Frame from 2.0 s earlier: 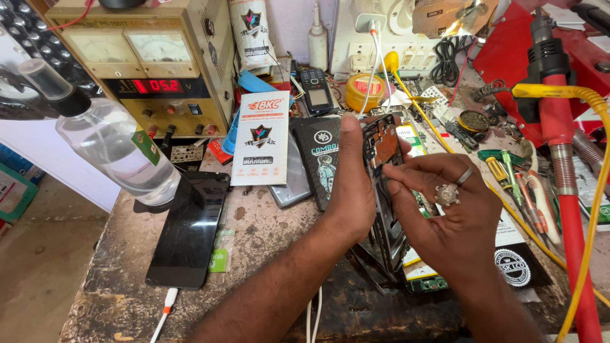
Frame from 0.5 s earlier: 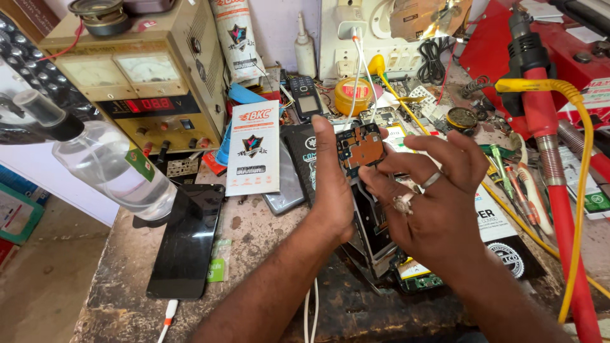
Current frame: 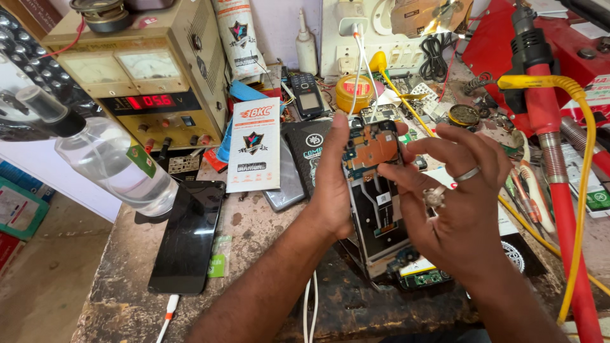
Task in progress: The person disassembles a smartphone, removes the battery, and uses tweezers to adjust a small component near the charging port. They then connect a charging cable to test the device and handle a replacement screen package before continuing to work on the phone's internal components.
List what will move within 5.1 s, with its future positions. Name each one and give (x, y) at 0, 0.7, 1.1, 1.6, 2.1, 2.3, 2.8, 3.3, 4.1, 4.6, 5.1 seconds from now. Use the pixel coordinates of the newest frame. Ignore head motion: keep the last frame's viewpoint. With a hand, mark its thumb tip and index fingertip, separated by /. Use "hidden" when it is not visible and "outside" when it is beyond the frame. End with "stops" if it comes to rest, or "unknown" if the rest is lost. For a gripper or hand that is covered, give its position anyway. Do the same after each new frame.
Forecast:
opened smartphone chassis with copper shield: (377, 200) (372, 202) (334, 168) (364, 139) (358, 133) (360, 133) (366, 129) (368, 124) (363, 123) (361, 120) (346, 114)
left hand: (331, 115)/(399, 129) (323, 117)/(391, 130) (239, 103)/(340, 90) (295, 120)/(396, 112) (306, 117)/(391, 112) (308, 117)/(390, 111) (335, 117)/(399, 134) (401, 168)/(388, 111) (397, 166)/(386, 111) (395, 168)/(383, 111) (370, 148)/(372, 123)
right hand: (406, 191)/(384, 174) (392, 196)/(368, 182) (391, 232)/(383, 180) (408, 205)/(400, 168) (385, 216)/(399, 177) (393, 209)/(427, 148) (403, 200)/(423, 150) (421, 202)/(451, 149) (416, 201)/(421, 174) (413, 198)/(416, 173) (424, 175)/(434, 147)

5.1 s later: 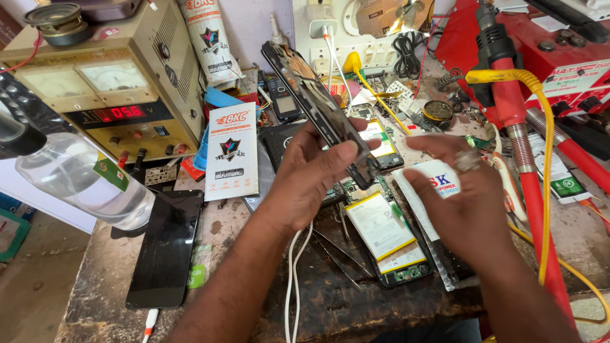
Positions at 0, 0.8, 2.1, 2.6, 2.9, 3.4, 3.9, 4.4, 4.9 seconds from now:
opened smartphone chassis with copper shield: (322, 115) (316, 128) (345, 150) (352, 152) (347, 161) (344, 173) (343, 173) (346, 176) (352, 181)
silver phone battery with yellow edges: (379, 226) (399, 196) (352, 164) (359, 166) (355, 175) (351, 186) (350, 187) (354, 189) (360, 196)
left hand: (347, 148)/(349, 123) (265, 120)/(339, 106) (292, 135)/(372, 124) (300, 143)/(370, 127) (281, 137)/(372, 121) (290, 124)/(308, 85) (304, 126)/(322, 103) (315, 129)/(329, 105) (333, 135)/(343, 109)
right hand: (401, 171)/(409, 144) (390, 224)/(412, 185) (349, 182)/(369, 154) (356, 214)/(374, 170) (357, 220)/(367, 174) (368, 228)/(371, 186) (364, 240)/(376, 186) (359, 238)/(368, 183) (375, 174)/(387, 152)

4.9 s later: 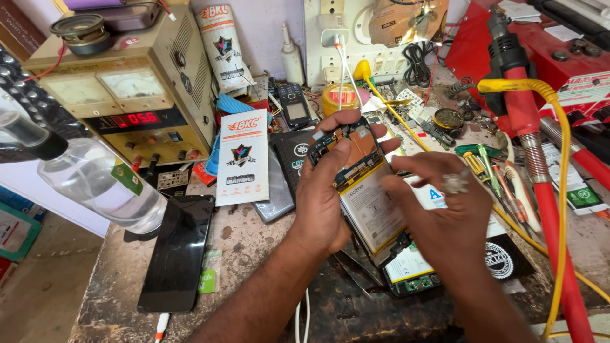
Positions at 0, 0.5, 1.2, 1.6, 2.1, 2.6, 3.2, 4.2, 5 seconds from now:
opened smartphone chassis with copper shield: (362, 189) (363, 191) (362, 190) (366, 192) (368, 195) (369, 196) (366, 194) (373, 206) (378, 208)
silver phone battery with yellow edges: (371, 204) (372, 206) (371, 206) (374, 207) (375, 212) (375, 212) (376, 211) (377, 227) (383, 227)
left hand: (344, 142)/(354, 117) (339, 143)/(350, 120) (338, 144)/(347, 118) (348, 151)/(353, 124) (360, 156)/(361, 127) (360, 159)/(360, 129) (351, 151)/(355, 123) (336, 143)/(372, 111) (356, 145)/(391, 140)
right hand: (386, 181)/(397, 159) (398, 191)/(414, 196) (396, 182)/(411, 195) (396, 187)/(408, 177) (389, 188)/(383, 169) (392, 196)/(376, 167) (404, 182)/(383, 165) (392, 155)/(396, 142) (388, 150)/(400, 147)

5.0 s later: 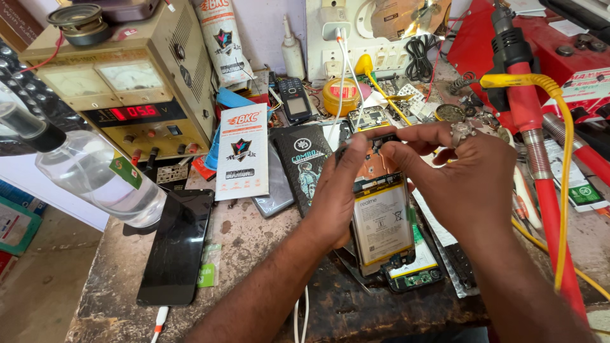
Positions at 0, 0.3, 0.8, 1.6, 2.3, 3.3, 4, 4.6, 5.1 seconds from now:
opened smartphone chassis with copper shield: (378, 204) (377, 203) (374, 201) (360, 194) (356, 192) (333, 165) (336, 166) (333, 165) (341, 168)
silver phone battery with yellow edges: (383, 223) (381, 222) (378, 219) (366, 216) (363, 213) (343, 178) (345, 182) (345, 180) (353, 184)
left hand: (357, 140)/(392, 136) (370, 168)/(381, 136) (375, 167)/(376, 126) (359, 157)/(363, 121) (353, 149)/(359, 117) (304, 125)/(314, 87) (309, 123)/(320, 86) (311, 125)/(318, 82) (322, 131)/(324, 88)
right hand: (389, 146)/(401, 143) (408, 140)/(397, 130) (392, 162)/(391, 142) (379, 182)/(375, 164) (379, 193)/(356, 170) (412, 196)/(391, 170) (404, 184)/(392, 175) (399, 181)/(397, 177) (404, 188)/(402, 189)

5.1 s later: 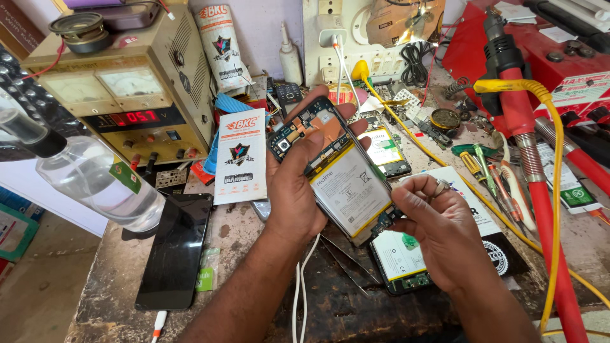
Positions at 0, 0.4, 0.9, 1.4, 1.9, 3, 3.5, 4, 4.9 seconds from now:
opened smartphone chassis with copper shield: (338, 171) (389, 171) (422, 206) (414, 258) (403, 235) (400, 236) (400, 237) (402, 243) (399, 243)
silver phone battery with yellow edges: (350, 188) (404, 177) (439, 201) (426, 246) (414, 221) (406, 224) (405, 226) (409, 236) (407, 237)
left hand: (320, 136)/(321, 94) (341, 139)/(350, 115) (384, 180)/(396, 184) (415, 211)/(429, 214) (399, 179)/(414, 193) (398, 174)/(407, 186) (398, 176)/(406, 185) (411, 192)/(411, 189) (414, 196)/(407, 196)
right hand: (401, 191)/(399, 192) (452, 168)/(455, 159) (473, 170)/(470, 150) (436, 206)/(431, 170) (442, 180)/(433, 161) (432, 184)/(428, 174) (427, 185)/(428, 174) (431, 191)/(432, 176) (428, 192)/(430, 177)

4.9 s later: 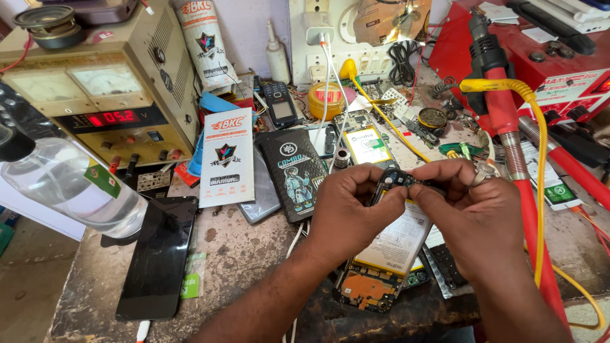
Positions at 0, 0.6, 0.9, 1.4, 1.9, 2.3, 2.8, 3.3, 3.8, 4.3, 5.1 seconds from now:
opened smartphone chassis with copper shield: (389, 242) (390, 242) (391, 242) (389, 242) (389, 242) (387, 242) (388, 240) (386, 240) (386, 240) (387, 227) (364, 162)
silver phone battery with yellow edges: (396, 236) (397, 237) (398, 236) (396, 237) (396, 238) (394, 238) (395, 237) (394, 237) (395, 237) (390, 220) (351, 167)
left hand: (403, 195)/(396, 195) (403, 197)/(395, 195) (403, 196)/(397, 192) (403, 197)/(399, 191) (403, 198)/(394, 198) (403, 197)/(399, 193) (403, 197)/(392, 198) (403, 198)/(395, 197) (402, 198)/(394, 198) (388, 174)/(386, 178) (391, 197)/(364, 122)
right hand: (416, 191)/(418, 176) (419, 187)/(417, 176) (419, 187)/(417, 174) (417, 196)/(416, 176) (417, 195)/(419, 179) (417, 197)/(418, 180) (419, 194)/(420, 178) (418, 194)/(417, 178) (417, 195)/(417, 178) (404, 206)/(413, 160) (333, 208)/(347, 206)

